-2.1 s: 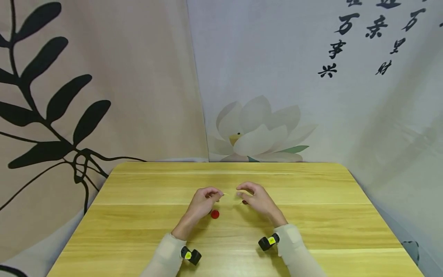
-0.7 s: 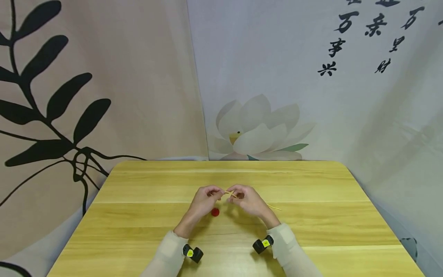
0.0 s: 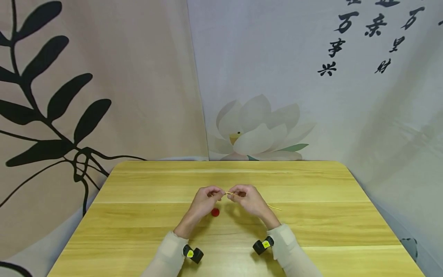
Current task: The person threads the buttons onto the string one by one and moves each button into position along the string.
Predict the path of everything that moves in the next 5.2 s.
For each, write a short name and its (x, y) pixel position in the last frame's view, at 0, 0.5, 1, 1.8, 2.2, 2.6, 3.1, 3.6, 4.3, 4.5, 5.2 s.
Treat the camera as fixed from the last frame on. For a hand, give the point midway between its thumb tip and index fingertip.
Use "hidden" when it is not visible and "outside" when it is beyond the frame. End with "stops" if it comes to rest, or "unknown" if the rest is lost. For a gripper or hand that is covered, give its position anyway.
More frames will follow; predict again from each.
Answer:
yellow string: (233, 194) (234, 192) (236, 191) (244, 200) (247, 202) stops
left hand: (220, 192) (219, 193) (215, 197) (213, 212) (213, 210) (213, 210) (213, 211) (214, 212) (214, 213) (214, 213) (213, 206)
right hand: (224, 196) (225, 192) (227, 191) (233, 190) (236, 188) (238, 188) (241, 188) stops

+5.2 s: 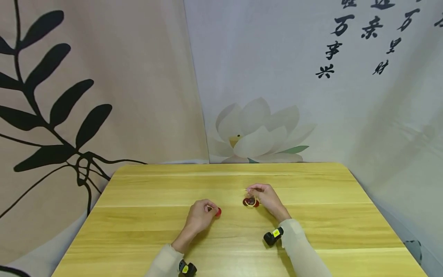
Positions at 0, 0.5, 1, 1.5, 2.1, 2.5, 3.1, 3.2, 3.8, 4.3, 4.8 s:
red button: (217, 212) (217, 205) (217, 200) (219, 194) (220, 190) (221, 188) (223, 189) stops
yellow string: (251, 205) (251, 205) (250, 203) (249, 201) (247, 199) (246, 199) (245, 198) (245, 199) (244, 193) stops
left hand: (214, 209) (213, 203) (214, 197) (214, 191) (216, 187) (216, 186) (219, 186) stops
right hand: (243, 190) (244, 190) (244, 188) (242, 186) (239, 185) (237, 186) (233, 189) (232, 189) (229, 191) stops

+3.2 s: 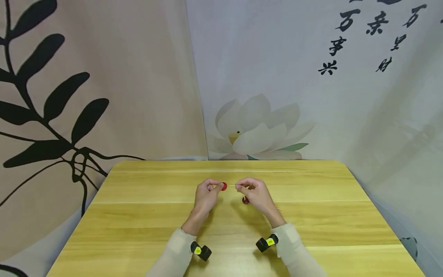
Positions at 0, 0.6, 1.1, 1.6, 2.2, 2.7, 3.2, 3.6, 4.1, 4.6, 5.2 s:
yellow string: (244, 196) (244, 191) (244, 190) (243, 191) (242, 191) (242, 191) (241, 191) (239, 192) (235, 194) stops
right hand: (232, 186) (229, 189) (229, 189) (227, 189) (226, 189) (225, 189) stops

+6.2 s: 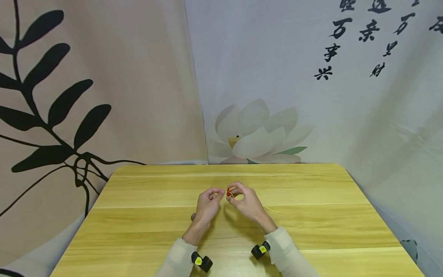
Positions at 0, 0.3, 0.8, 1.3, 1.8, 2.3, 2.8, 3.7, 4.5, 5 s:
red button: (229, 192) (229, 193) (230, 193) (231, 193) (232, 194) (235, 194) (237, 195) (240, 198) (242, 200) (234, 205)
right hand: (223, 193) (223, 194) (224, 194) (225, 194) (226, 194) (229, 195) (231, 196) (235, 199) (238, 200) (237, 202)

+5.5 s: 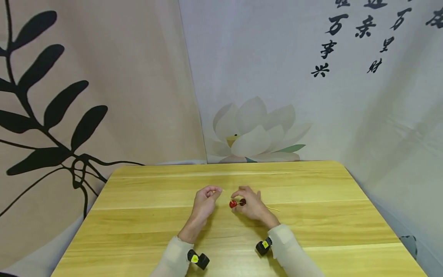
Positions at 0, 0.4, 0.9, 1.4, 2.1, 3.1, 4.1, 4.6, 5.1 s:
right hand: (228, 204) (228, 204) (230, 205) (233, 205) (233, 205) (227, 198) (217, 195) (219, 194) (222, 192)

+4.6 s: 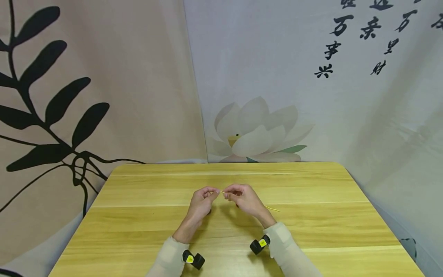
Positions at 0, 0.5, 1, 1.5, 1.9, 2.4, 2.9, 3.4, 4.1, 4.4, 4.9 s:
yellow string: (227, 194) (231, 192) (239, 197) (242, 201) stops
brown button: (209, 211) (209, 211) (209, 211) (209, 211) (209, 211) (209, 211) (207, 209) (207, 210) (206, 208) (206, 205) (206, 202)
left hand: (215, 191) (215, 192) (203, 195) (199, 202) (201, 204) (203, 205) (203, 208) (202, 210) (201, 207) (200, 203) (200, 201)
right hand: (220, 194) (223, 191) (227, 189) (229, 191) (231, 191) stops

